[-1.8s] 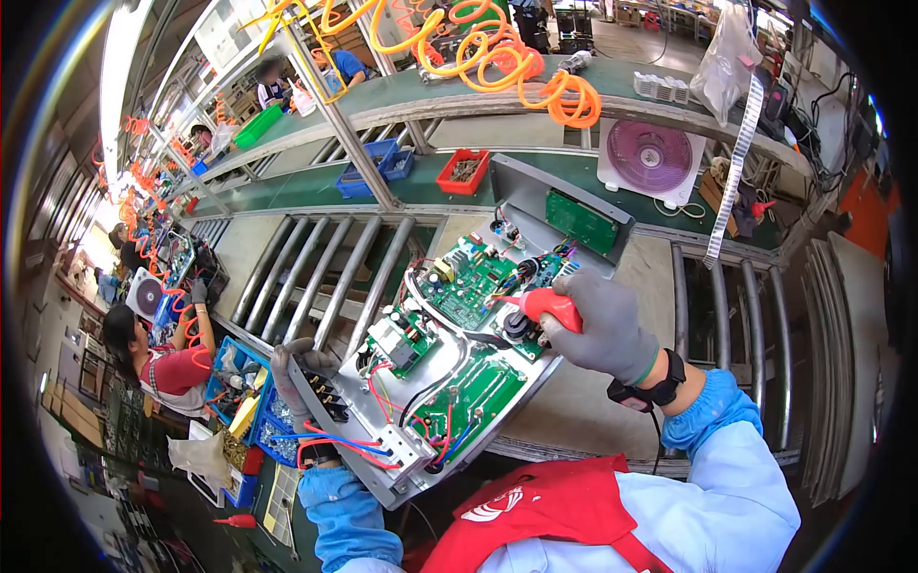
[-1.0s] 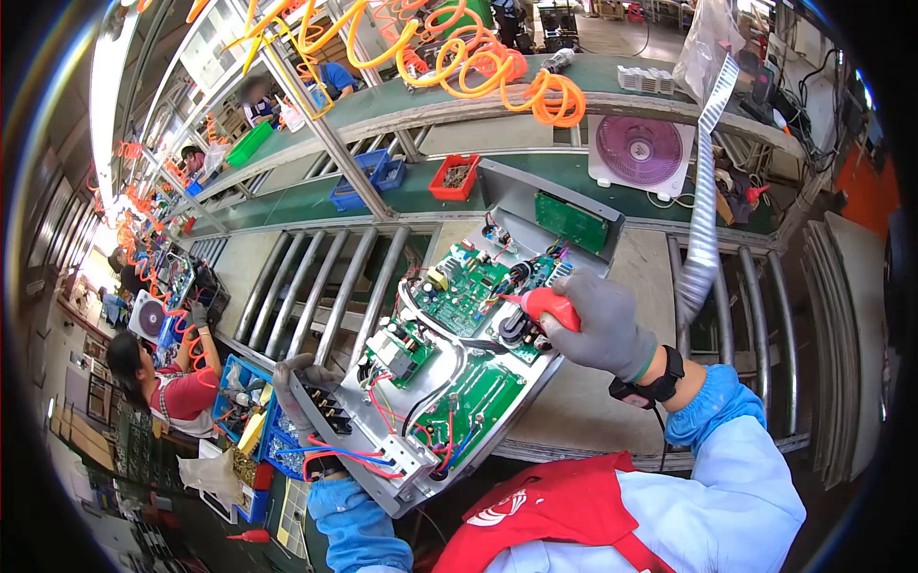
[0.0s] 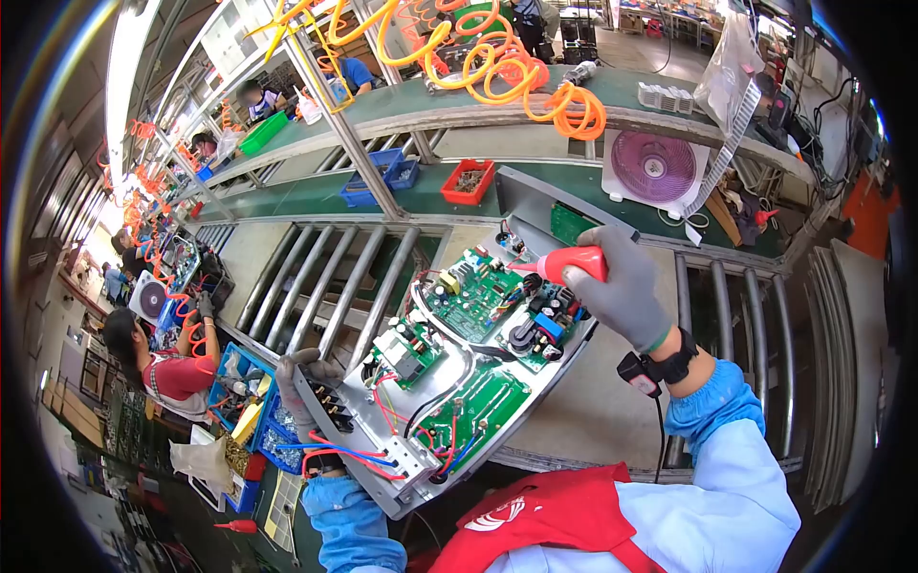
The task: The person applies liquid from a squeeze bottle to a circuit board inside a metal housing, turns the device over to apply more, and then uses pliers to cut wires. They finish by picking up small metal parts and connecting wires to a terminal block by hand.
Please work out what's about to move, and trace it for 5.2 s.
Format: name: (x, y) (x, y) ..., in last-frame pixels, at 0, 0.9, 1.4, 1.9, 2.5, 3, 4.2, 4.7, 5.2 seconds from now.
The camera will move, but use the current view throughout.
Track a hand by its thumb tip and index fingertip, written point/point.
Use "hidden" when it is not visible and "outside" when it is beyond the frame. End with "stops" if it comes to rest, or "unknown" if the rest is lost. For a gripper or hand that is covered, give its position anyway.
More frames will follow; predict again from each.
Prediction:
red squeeze bottle: (572, 265) (565, 253) (568, 253) (569, 258) (570, 259) (580, 259) (555, 232) (532, 220) (486, 295)
gray metal housing with circuit boards: (462, 344) (459, 339) (459, 340) (459, 342) (461, 341) (461, 340) (460, 343) (456, 340) (447, 356)
right hand: (573, 274)/(585, 244) (564, 257)/(576, 236) (570, 253)/(582, 238) (570, 261)/(583, 242) (571, 263)/(582, 243) (580, 266)/(595, 243) (556, 235)/(562, 210) (535, 213)/(543, 197) (492, 304)/(494, 272)

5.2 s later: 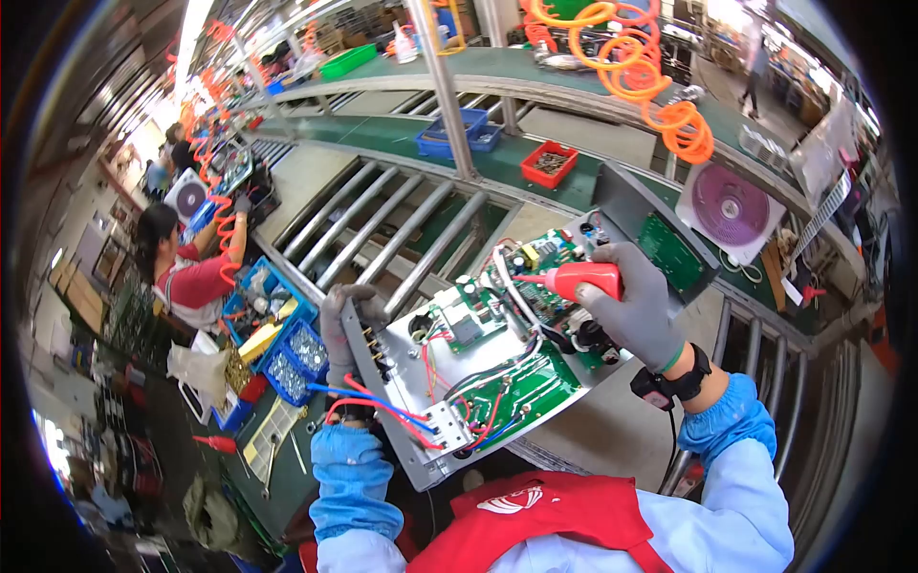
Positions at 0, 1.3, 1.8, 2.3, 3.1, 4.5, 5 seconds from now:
red squeeze bottle: (582, 281) (460, 296) (450, 301) (446, 298) (447, 305) (490, 337) (486, 345)
gray metal housing with circuit boards: (509, 329) (453, 355) (430, 359) (418, 355) (422, 350) (461, 352) (472, 349)
right hand: (587, 291)/(596, 260) (462, 299)/(463, 280) (453, 308)/(449, 283) (449, 303)/(446, 279) (448, 312)/(450, 283) (493, 345)/(496, 320) (494, 357)/(487, 337)

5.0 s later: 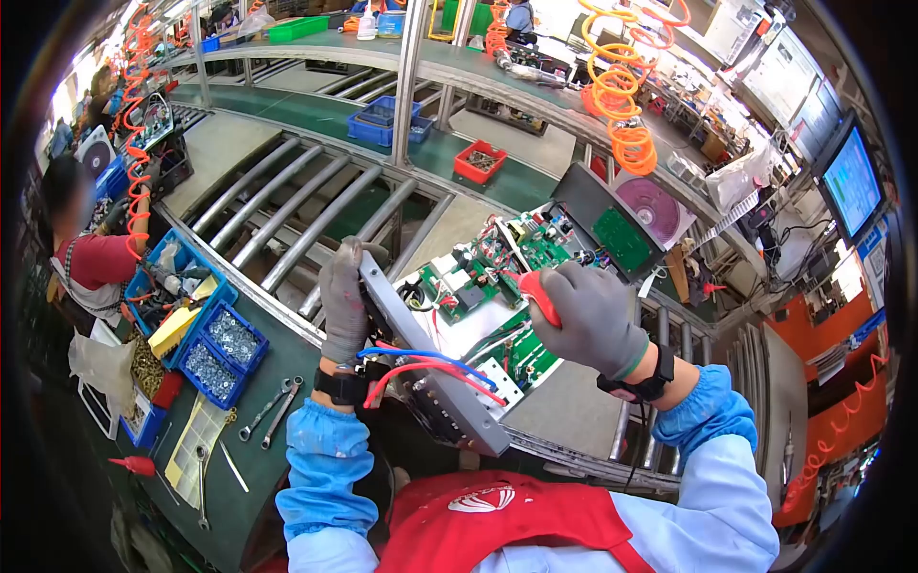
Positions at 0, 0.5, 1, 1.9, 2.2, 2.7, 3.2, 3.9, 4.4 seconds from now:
red squeeze bottle: (539, 294) (580, 215) (549, 200) (542, 206) (543, 202) (547, 191) (557, 204) (541, 198) (527, 202)
gray metal housing with circuit boards: (488, 311) (501, 309) (501, 297) stops
right hand: (542, 305)/(546, 284) (588, 216)/(588, 194) (555, 204)/(557, 193) (546, 212)/(542, 193) (546, 206)/(549, 192) (554, 182)/(550, 175) (564, 214)/(556, 195) (546, 199)/(542, 184) (532, 200)/(531, 186)

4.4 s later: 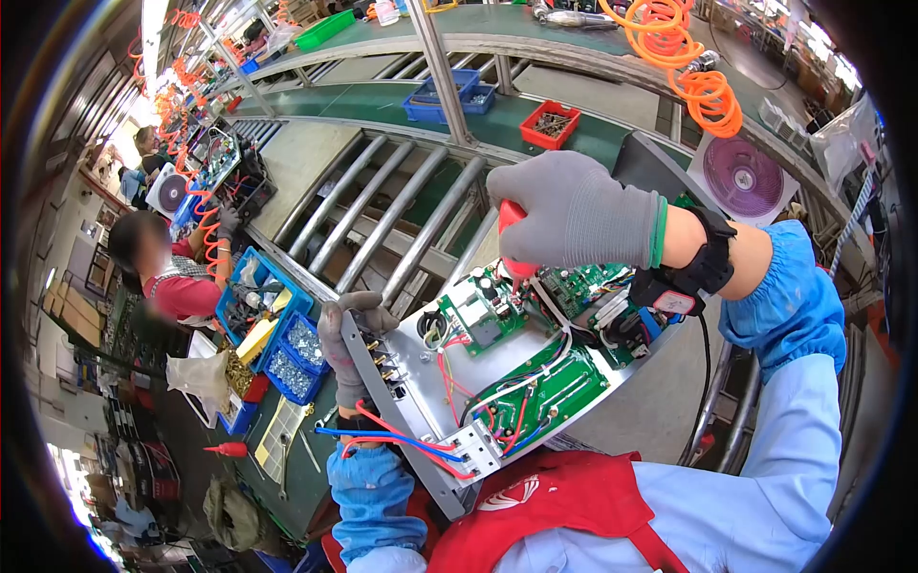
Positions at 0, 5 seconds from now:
red squeeze bottle: (515, 236) (626, 295)
right hand: (517, 236)/(524, 208) (631, 300)/(634, 274)

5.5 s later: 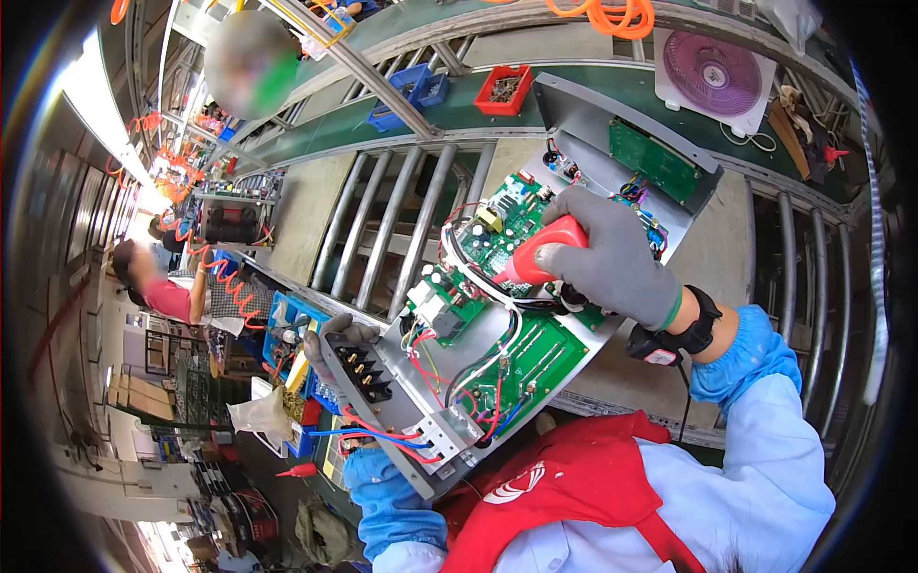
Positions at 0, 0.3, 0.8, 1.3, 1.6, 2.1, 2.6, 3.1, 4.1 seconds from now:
red squeeze bottle: (544, 252) (540, 254) (614, 240) (709, 242) (701, 248) (674, 351) (507, 432) (474, 434) (458, 338)
gray metal housing with circuit boards: hidden hidden (496, 291) (510, 289) (512, 286) (519, 252) stops
right hand: (547, 256)/(553, 227) (543, 257)/(550, 232) (640, 234)/(635, 209) (725, 235)/(697, 250) (719, 242)/(690, 255) (698, 353)/(665, 347) (527, 443)/(500, 419) (471, 442)/(472, 434) (472, 344)/(480, 329)

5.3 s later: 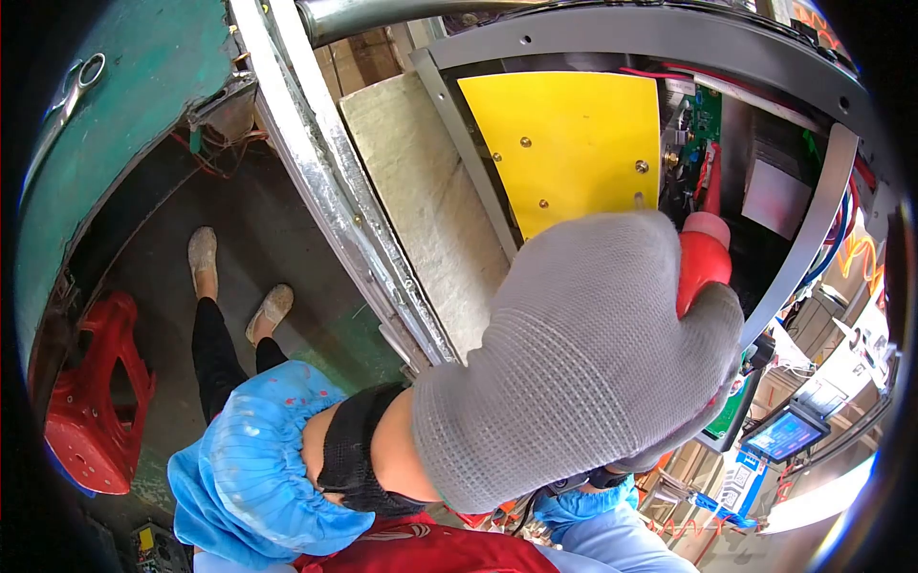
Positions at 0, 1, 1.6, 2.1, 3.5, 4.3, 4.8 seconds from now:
red squeeze bottle: (701, 261) (352, 397) hidden hidden hidden hidden hidden
orange-handled cutting pliers: hidden hidden hidden hidden (736, 528) (749, 495) hidden
left hand: (690, 315)/(649, 316) (336, 484)/(306, 364) unknown
right hand: (686, 338)/(687, 296) (388, 519)/(353, 434) (151, 506)/(160, 472) (176, 513)/(188, 479) (706, 545)/(703, 470) (719, 497)/(747, 474) (725, 424)/(729, 412)

